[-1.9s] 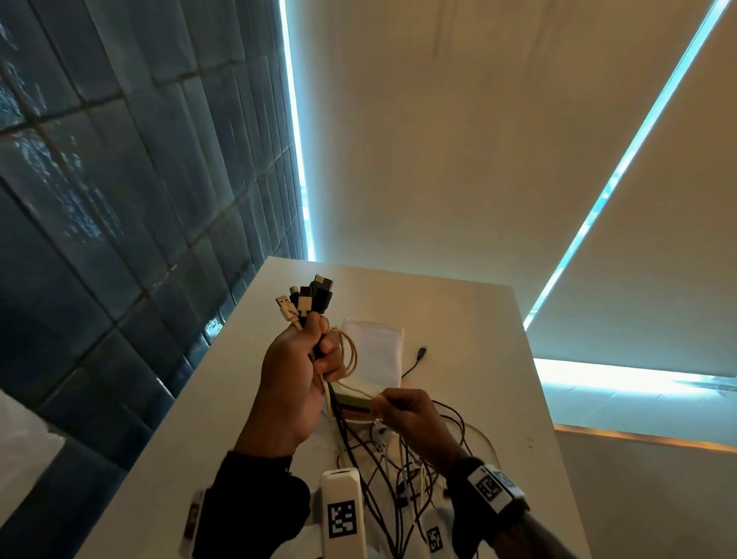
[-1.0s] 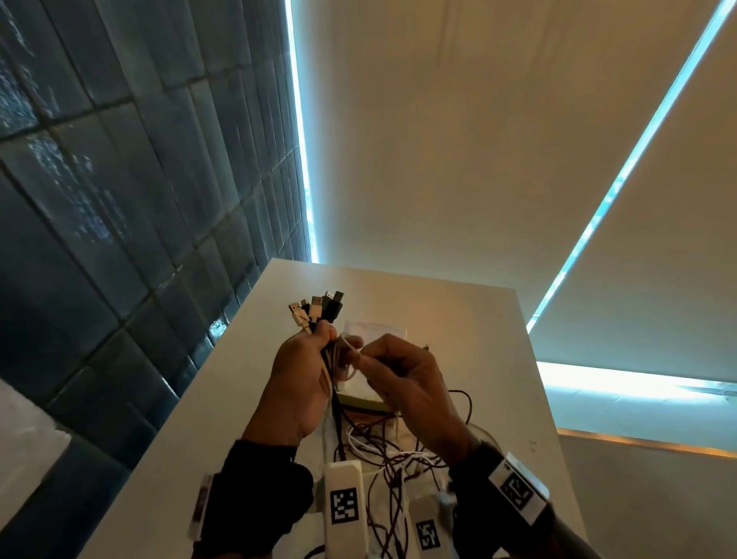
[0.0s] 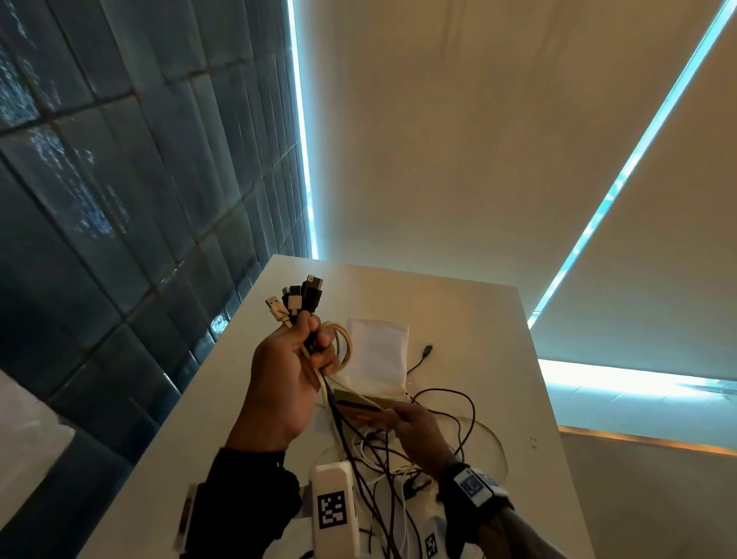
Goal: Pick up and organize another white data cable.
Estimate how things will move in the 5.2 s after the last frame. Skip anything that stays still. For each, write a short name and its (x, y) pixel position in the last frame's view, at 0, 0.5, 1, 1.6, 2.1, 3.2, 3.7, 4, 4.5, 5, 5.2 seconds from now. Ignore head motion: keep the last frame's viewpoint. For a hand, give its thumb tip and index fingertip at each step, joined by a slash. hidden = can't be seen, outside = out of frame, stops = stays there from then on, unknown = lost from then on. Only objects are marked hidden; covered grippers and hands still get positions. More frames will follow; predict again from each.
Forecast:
bundle of black and white data cables: (307, 327) (324, 333) (323, 323) (317, 325) (331, 334) (326, 331) (311, 329) (324, 331) (341, 334) (325, 330) (305, 323)
white data cable: (344, 354) (350, 355) (363, 346) (352, 349) (357, 357) (361, 352) (349, 350) (352, 354) (362, 357) (360, 351) (343, 342)
left hand: (306, 314)/(316, 328) (322, 320)/(340, 330) (320, 306)/(332, 319) (315, 311)/(325, 323) (332, 322)/(344, 336) (326, 319)/(333, 334) (311, 316)/(319, 330) (327, 318)/(336, 331) (343, 318)/(357, 330) (324, 316)/(331, 332) (305, 309)/(312, 324)
right hand: (387, 413)/(381, 429) (366, 341)/(365, 350) (369, 386)/(364, 402) (383, 413)/(383, 431) (403, 351)/(404, 363) (390, 410)/(388, 440) (407, 422)/(418, 451) (420, 365)/(413, 384) (377, 371)/(378, 395) (399, 408)/(398, 443) (407, 427)/(424, 460)

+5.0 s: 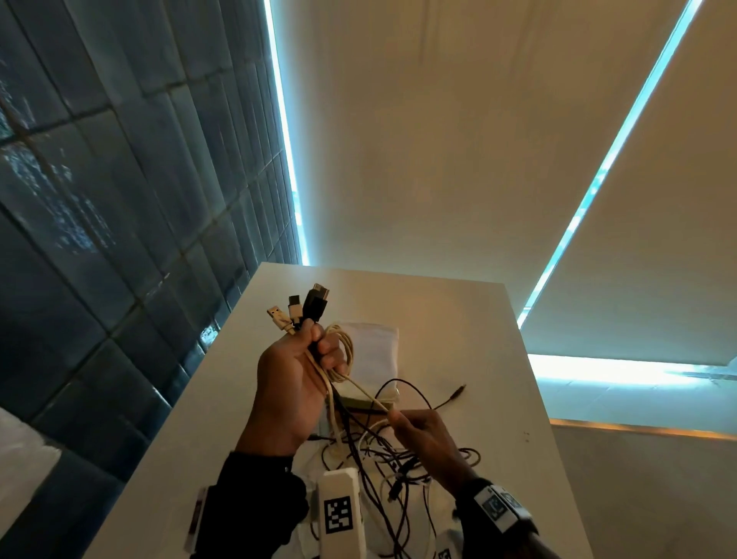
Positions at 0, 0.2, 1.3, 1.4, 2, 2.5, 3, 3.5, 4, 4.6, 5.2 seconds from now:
bundle of black and white data cables: (310, 335) (290, 330) (333, 342) (323, 338) (308, 339) (301, 331) (335, 348) (317, 336) (298, 335) (306, 338) (326, 343)
white data cable: (347, 355) (330, 347) (354, 361) (350, 357) (343, 354) (336, 348) (344, 375) (351, 352) (339, 348) (339, 357) (352, 357)
left hand: (309, 322)/(316, 337) (289, 315)/(297, 331) (335, 328)/(348, 338) (326, 320)/(336, 329) (309, 324)/(316, 336) (299, 317)/(307, 333) (335, 336)/(345, 350) (319, 322)/(331, 330) (297, 322)/(303, 336) (306, 322)/(315, 338) (328, 328)/(340, 338)
right hand: (388, 410)/(389, 444) (398, 428)/(417, 460) (368, 385)/(372, 405) (367, 399)/(370, 417) (382, 411)/(380, 434) (396, 418)/(402, 448) (402, 355)/(395, 361) (367, 396)/(362, 405) (386, 415)/(386, 433) (406, 389)/(404, 405) (361, 382)/(362, 399)

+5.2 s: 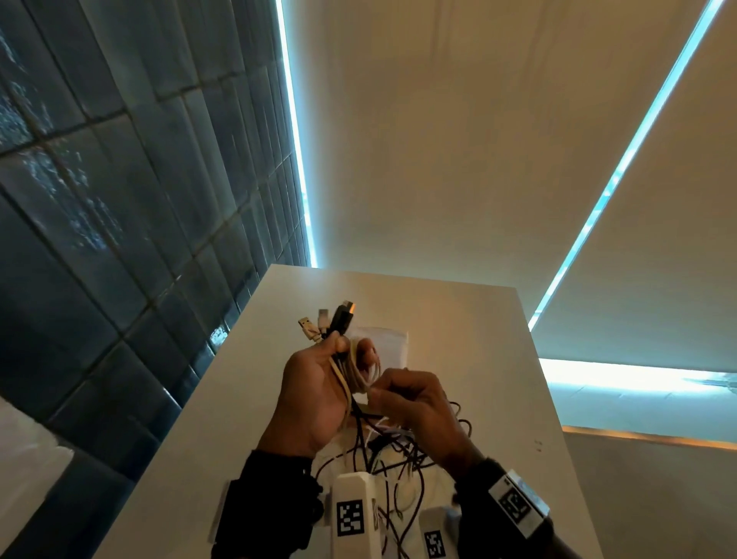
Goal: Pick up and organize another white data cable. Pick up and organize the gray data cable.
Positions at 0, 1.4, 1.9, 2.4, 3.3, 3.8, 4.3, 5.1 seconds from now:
bundle of black and white data cables: (336, 349) hidden hidden hidden (342, 332) hidden hidden (306, 319)
white data cable: (363, 364) hidden hidden hidden (377, 370) hidden hidden (356, 364)

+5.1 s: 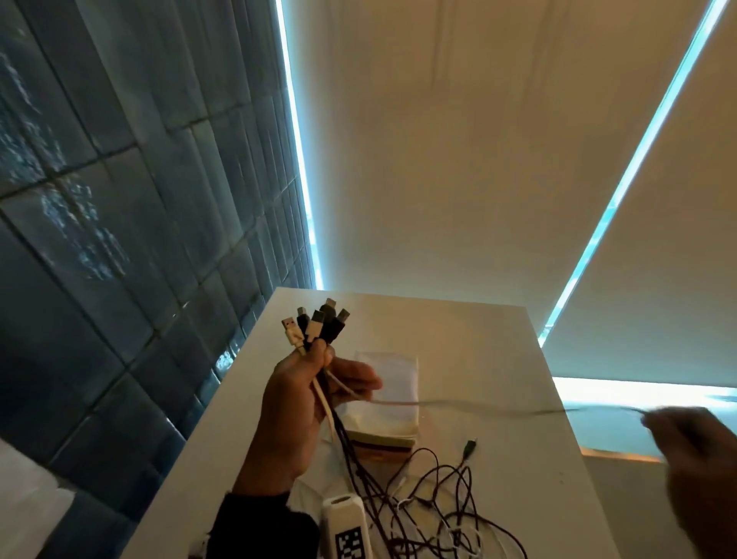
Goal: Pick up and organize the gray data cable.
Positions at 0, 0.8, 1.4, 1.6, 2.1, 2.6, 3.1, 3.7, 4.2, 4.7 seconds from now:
bundle of black and white data cables: (317, 355) (332, 341) (330, 342) (346, 340) (335, 353) (376, 360) (348, 363) (319, 356) (330, 367) (330, 360)
dark gray data cable: (458, 479) (458, 479) (458, 479) (458, 479) (465, 457) (419, 420) (383, 415) (386, 425) (385, 352) (387, 428)
left hand: (325, 340)/(360, 371) (334, 323)/(342, 347) (325, 327)/(337, 351) (343, 326)/(355, 351) (337, 337)/(349, 356) (392, 343)/(399, 351) (345, 340)/(362, 360) (318, 338)/(330, 362) (322, 343)/(345, 366) (321, 334)/(339, 364)
right hand: (645, 408)/(641, 424) (499, 477)/(505, 529) (552, 500)/(563, 525) (472, 447)/(485, 466) (460, 445)/(465, 453) (395, 355)/(394, 373) (390, 415)/(392, 441) (417, 442)/(424, 462) (408, 367)/(405, 384) (401, 437)/(398, 455)

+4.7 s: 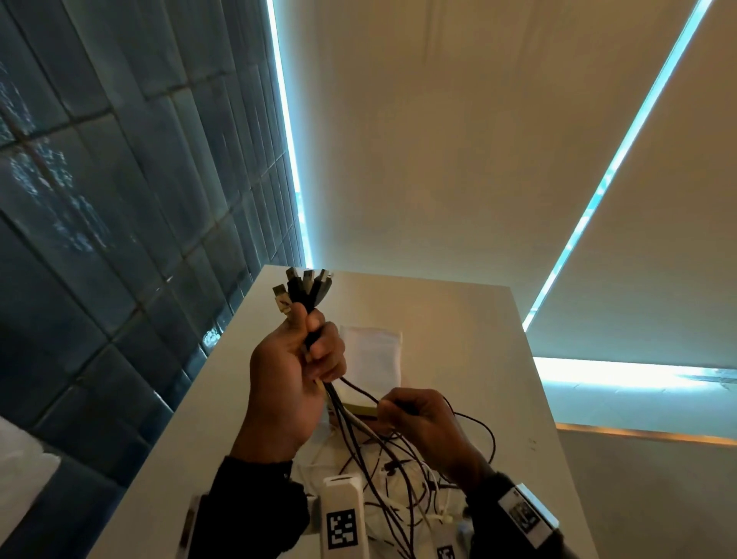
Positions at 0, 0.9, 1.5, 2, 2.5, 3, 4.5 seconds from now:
bundle of black and white data cables: (307, 326) (281, 330) (293, 325) (304, 325) (292, 327) (297, 328) (306, 339)
dark gray data cable: (363, 392) (368, 397) (342, 392) (362, 392) (367, 367) (340, 364) (342, 326)
left hand: (298, 302)/(316, 330) (279, 311)/(295, 337) (286, 300)/(301, 317) (298, 308)/(314, 335) (288, 307)/(306, 333) (290, 304)/(314, 318) (301, 317)/(323, 334)
right hand: (379, 403)/(376, 419) (404, 382)/(398, 395) (359, 398)/(353, 410) (387, 403)/(385, 417) (409, 380)/(402, 388) (356, 380)/(356, 398) (369, 351)/(362, 368)

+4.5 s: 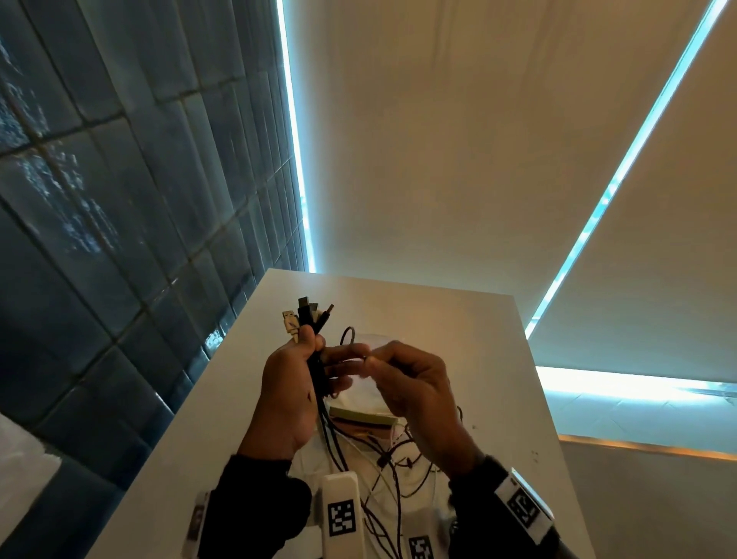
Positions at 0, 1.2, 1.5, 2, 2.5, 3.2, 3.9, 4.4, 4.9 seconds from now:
bundle of black and white data cables: (311, 346) (302, 333) (316, 341) (304, 328) (297, 330) (319, 341) (318, 328) (304, 331) (320, 340)
dark gray data cable: (348, 334) (360, 394) (359, 322) (357, 383) (349, 393) (362, 362) (354, 360) (343, 363) (349, 352)
left hand: (307, 323)/(328, 341) (302, 312)/(313, 342) (313, 322)/(330, 339) (298, 301)/(310, 333) (293, 309)/(306, 343) (318, 323)/(337, 342) (313, 309)/(327, 339) (302, 312)/(315, 341) (317, 318)/(341, 338)
right hand: (373, 360)/(367, 377) (407, 406)/(402, 422) (385, 333)/(379, 347) (378, 399)/(376, 417) (386, 411)/(385, 426) (384, 344)/(378, 355) (399, 414)/(395, 426) (405, 413)/(401, 426) (375, 358)/(368, 369)

